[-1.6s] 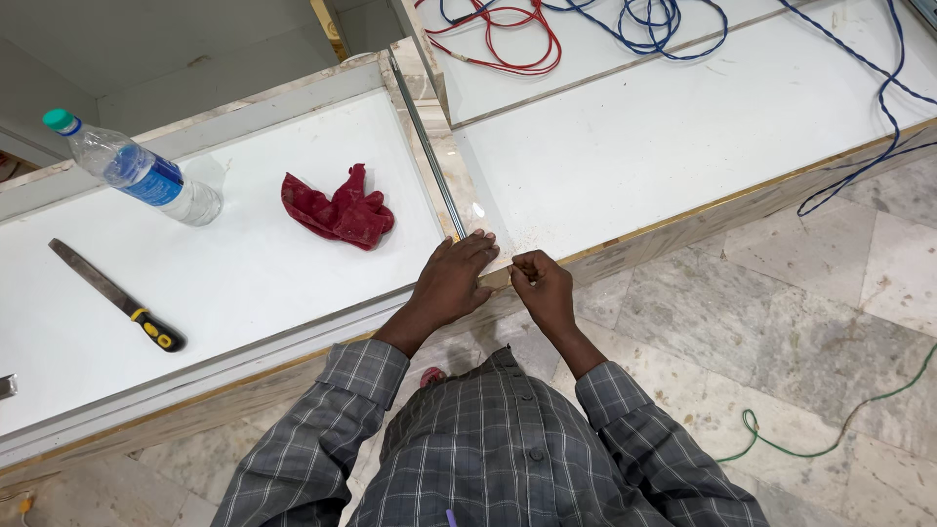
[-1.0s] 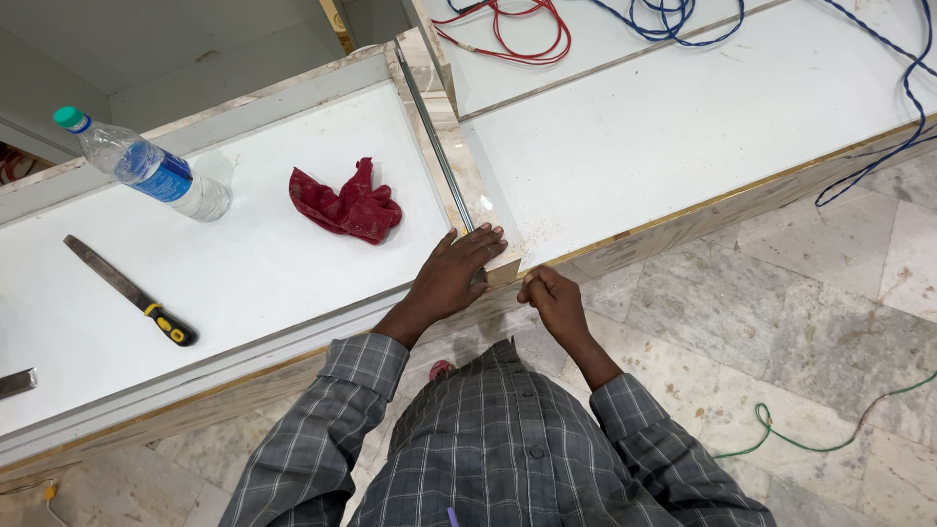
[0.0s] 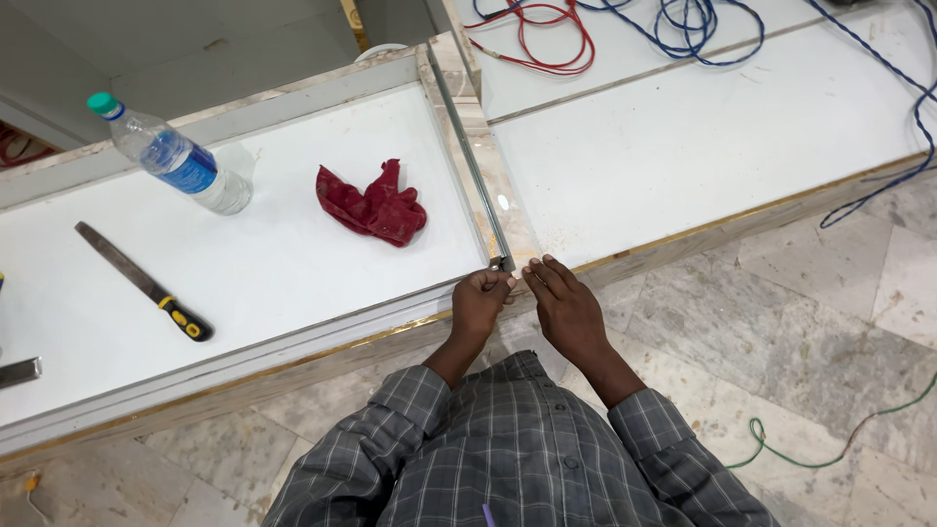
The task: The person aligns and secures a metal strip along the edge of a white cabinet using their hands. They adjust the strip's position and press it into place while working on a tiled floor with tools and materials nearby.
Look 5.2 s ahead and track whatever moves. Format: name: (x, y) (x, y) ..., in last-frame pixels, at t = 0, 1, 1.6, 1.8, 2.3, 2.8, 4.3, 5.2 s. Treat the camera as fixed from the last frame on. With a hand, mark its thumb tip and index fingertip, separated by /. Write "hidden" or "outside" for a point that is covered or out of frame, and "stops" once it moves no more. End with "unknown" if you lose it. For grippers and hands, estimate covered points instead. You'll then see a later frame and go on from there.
left hand: (513, 280)/(510, 281) (502, 281)/(509, 291) (490, 293)/(499, 289) (484, 294)/(496, 299) (497, 297)/(504, 307) (498, 301)/(506, 307) (506, 302)/(506, 306) (508, 296)/(510, 303)
right hand: (545, 295)/(528, 271) (530, 299)/(518, 275) (510, 310)/(500, 285) (510, 314)/(500, 287) (512, 321)/(500, 293) (512, 324)/(500, 296) (517, 319)/(505, 291) (518, 316)/(507, 291)

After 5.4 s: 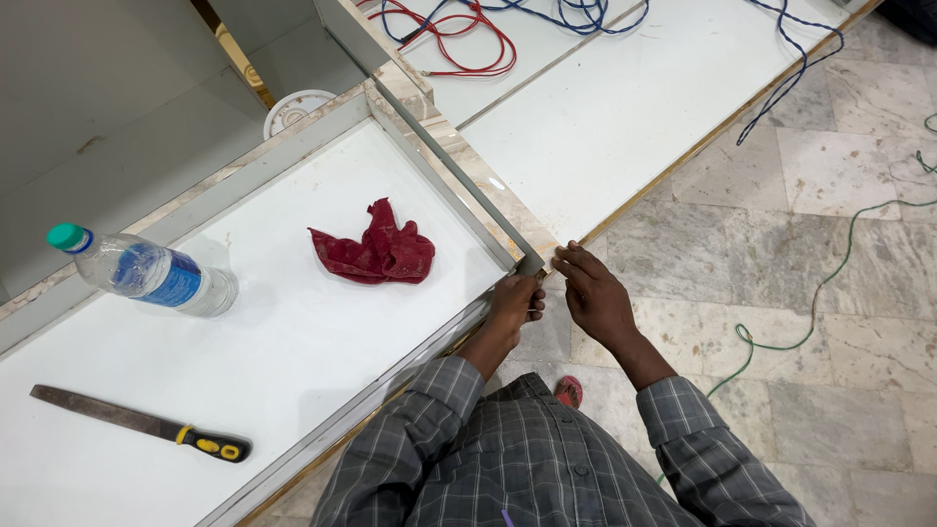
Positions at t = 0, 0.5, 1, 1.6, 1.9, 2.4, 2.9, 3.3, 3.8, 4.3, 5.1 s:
thin clear protective film strip: hidden (534, 311) (522, 316) (516, 353) (501, 350) (486, 363) (523, 362) (582, 308) (597, 286) (599, 300) (624, 286)
left hand: (539, 280)/(539, 287) (530, 315)/(530, 323) (522, 297)/(523, 306) (506, 327)/(508, 329) (496, 346)/(492, 349) (487, 368)/(482, 342) (521, 352)/(516, 348) (567, 322)/(567, 325) (592, 281)/(589, 277) (586, 298)/(581, 292) (620, 288)/(606, 277)
right hand: (569, 280)/(554, 263) (538, 286)/(535, 296) (524, 309)/(521, 321) (522, 331)/(513, 349) (512, 327)/(504, 337) (496, 372)/(491, 370) (525, 363)/(524, 359) (597, 303)/(590, 301) (609, 284)/(603, 280) (611, 307)/(600, 295) (636, 289)/(626, 280)

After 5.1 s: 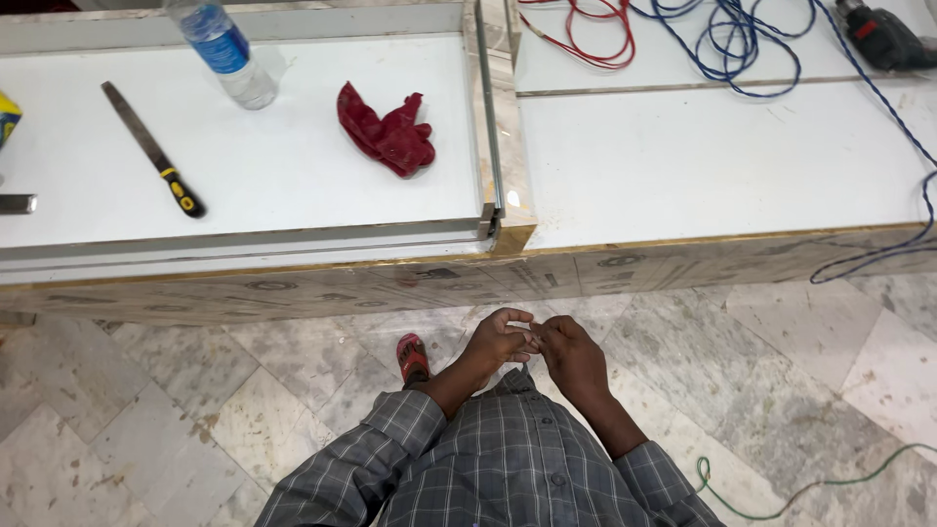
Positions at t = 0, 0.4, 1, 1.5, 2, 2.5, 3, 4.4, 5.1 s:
thin clear protective film strip: (533, 335) (544, 343) (598, 378) (576, 354) (574, 354) (561, 334) (583, 317) (659, 326) (513, 352)
left hand: (530, 335)/(530, 321) (542, 336)/(540, 336) (489, 272)/(492, 276) (494, 279)/(492, 285) (487, 265)/(488, 275) (476, 274)/(481, 280) (454, 281)/(461, 283) (482, 277)/(487, 277) (508, 336)/(509, 337)
right hand: (537, 342)/(534, 328) (547, 346)/(554, 348) (595, 378)/(595, 374) (577, 351)/(574, 349) (575, 352)/(572, 351) (562, 331)/(558, 332) (583, 315)/(578, 316) (655, 323)/(652, 328) (510, 358)/(507, 347)

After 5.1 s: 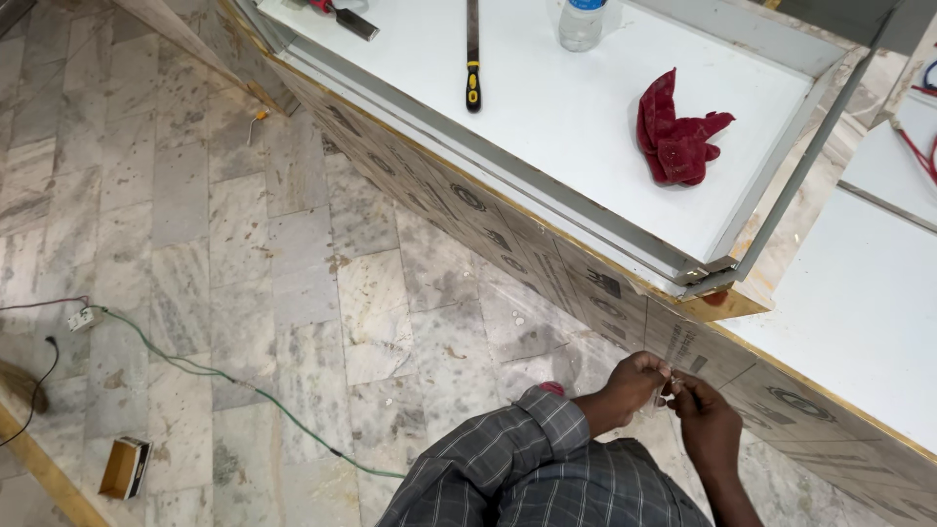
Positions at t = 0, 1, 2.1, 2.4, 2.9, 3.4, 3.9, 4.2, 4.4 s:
thin clear protective film strip: (669, 385) outside outside outside outside outside outside outside outside
left hand: (669, 369)/(667, 371) outside outside outside outside outside outside outside outside
right hand: (674, 386)/(674, 375) outside outside outside outside outside outside outside outside

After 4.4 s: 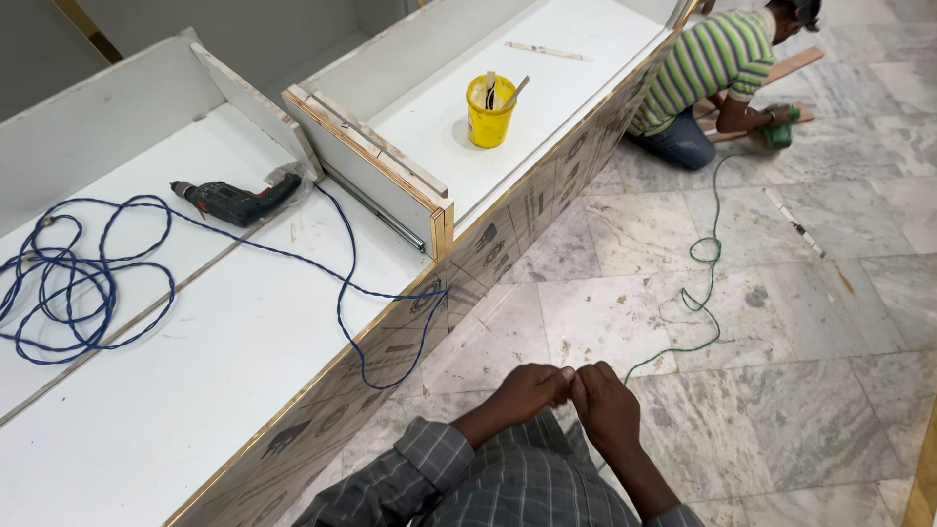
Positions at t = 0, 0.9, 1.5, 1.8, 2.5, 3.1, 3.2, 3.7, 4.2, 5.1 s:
thin clear protective film strip: (572, 375) (551, 267) (610, 228) (641, 198) (666, 222) (805, 198) (874, 171) hidden hidden hidden
left hand: (570, 370)/(567, 394) (558, 268)/(549, 262) (610, 229)/(605, 228) (636, 207)/(630, 203) (662, 218)/(662, 217) (712, 193)/(714, 198) (732, 186)/(734, 191) (780, 155)/(780, 160) (867, 105)/(862, 100) (680, 67)/(699, 81)
right hand: (574, 377)/(579, 385) (549, 264)/(552, 277) (609, 219)/(607, 227) (653, 199)/(647, 194) (673, 220)/(676, 216) (812, 194)/(804, 201) (884, 173)/(871, 178) outside (872, 150)/(896, 138) (713, 69)/(712, 37)

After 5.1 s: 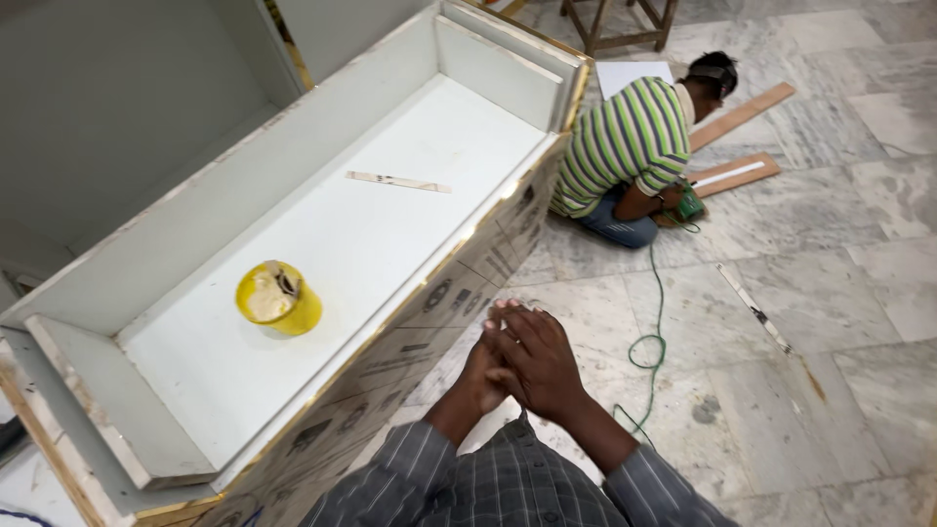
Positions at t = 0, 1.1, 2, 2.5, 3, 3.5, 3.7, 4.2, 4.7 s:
left hand: (490, 310)/(527, 313) (295, 447)/(304, 450) outside outside outside outside outside outside (48, 513)/(29, 486)
right hand: (489, 370)/(491, 320) (383, 377)/(398, 365) outside/(105, 517) outside (84, 509)/outside (82, 480)/(29, 502) (119, 466)/(63, 497) (60, 417)/(1, 415) (80, 425)/(58, 424)

